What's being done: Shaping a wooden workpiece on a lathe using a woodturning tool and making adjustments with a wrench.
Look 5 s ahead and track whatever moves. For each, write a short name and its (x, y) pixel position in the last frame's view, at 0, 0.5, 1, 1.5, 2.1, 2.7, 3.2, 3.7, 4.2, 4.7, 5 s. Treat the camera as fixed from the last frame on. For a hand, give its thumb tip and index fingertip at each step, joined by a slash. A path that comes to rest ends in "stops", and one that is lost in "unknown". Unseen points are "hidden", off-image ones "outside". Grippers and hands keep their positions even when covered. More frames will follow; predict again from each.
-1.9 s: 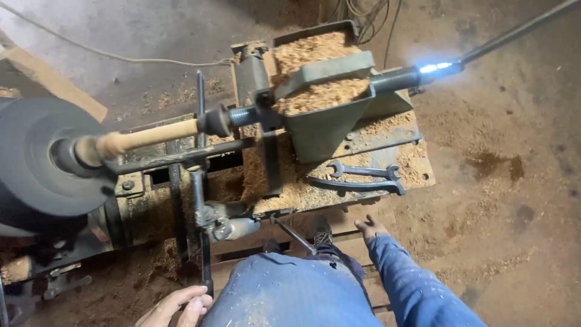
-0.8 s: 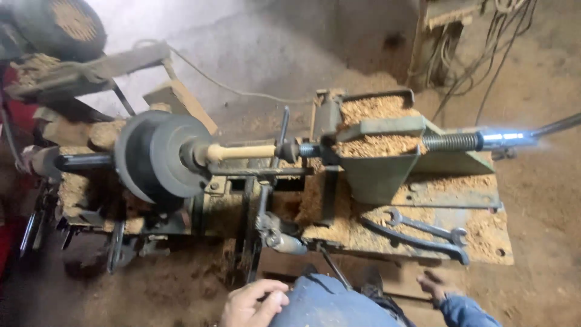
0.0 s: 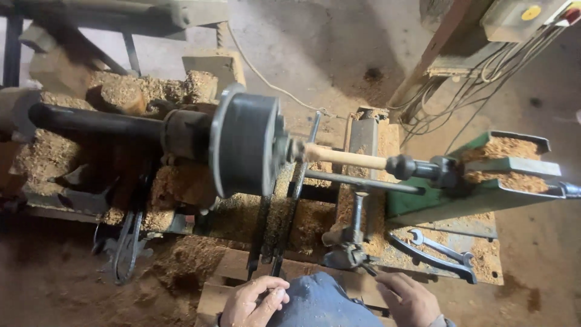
left hand: (283, 285)/(290, 287) (281, 275)/(288, 273) (307, 259)/(310, 261) (309, 257)/(312, 256) (305, 139)/(287, 106) (298, 166)/(280, 126) (278, 158)/(257, 128) (279, 135)/(260, 104) (275, 197)/(260, 177) (374, 195)/(362, 159) (386, 207)/(374, 159)
right hand: (379, 284)/(377, 276) (376, 281)/(376, 279) (376, 308)/(378, 274) (377, 308)/(380, 271) (386, 285)/(384, 272) (374, 310)/(382, 270) (387, 281)/(384, 273) (378, 299)/(381, 271) (377, 302)/(382, 271) (388, 312)/(385, 272) (391, 311)/(386, 271)

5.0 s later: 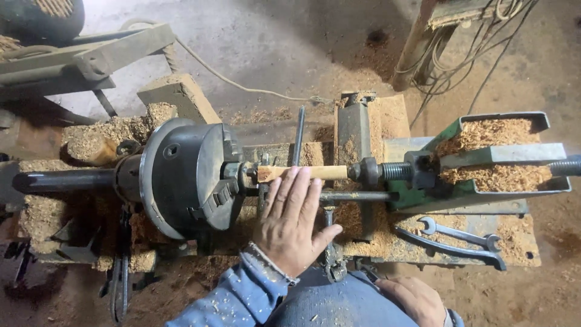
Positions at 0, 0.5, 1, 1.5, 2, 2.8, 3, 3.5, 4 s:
left hand: (342, 231)/(317, 181) (367, 237)/(350, 184) (317, 222)/(297, 183) (166, 140)/(144, 120) (141, 181)/(129, 158) (190, 239)/(179, 242) (167, 231)/(151, 218) (151, 205)/(153, 208) (170, 232)/(174, 242)
right hand: outside/(377, 283) (378, 326)/(376, 280) (377, 326)/(377, 281) outside/(373, 282) (371, 318)/(374, 283) outside/(374, 283) stops

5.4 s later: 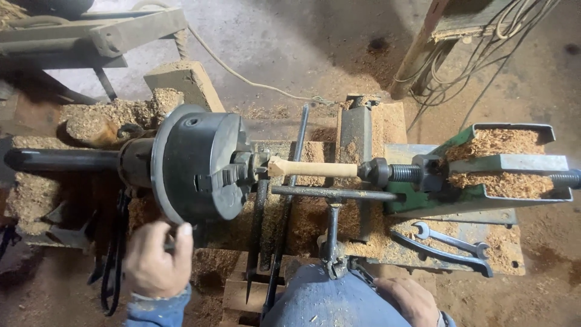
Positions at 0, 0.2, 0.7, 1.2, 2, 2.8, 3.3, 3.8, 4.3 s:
left hand: (184, 226)/(174, 230) (163, 201)/(155, 200) (162, 200)/(161, 211) (191, 226)/(184, 238) (170, 214)/(165, 222) (158, 203)/(158, 206) (183, 226)/(181, 240) (167, 216)/(160, 221) (178, 221)/(175, 241)
right hand: (376, 298)/(374, 282) (368, 307)/(370, 283) (369, 317)/(371, 283) (364, 323)/(373, 283) outside/(371, 284) outside/(370, 285) outside/(373, 280) (367, 307)/(370, 285) (362, 309)/(370, 286)

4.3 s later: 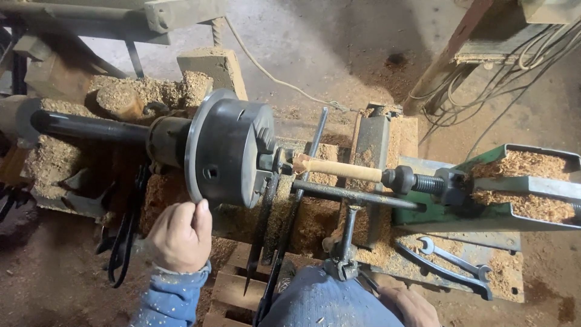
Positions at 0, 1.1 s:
right hand: (367, 313)/(376, 291) (379, 305)/(375, 293)

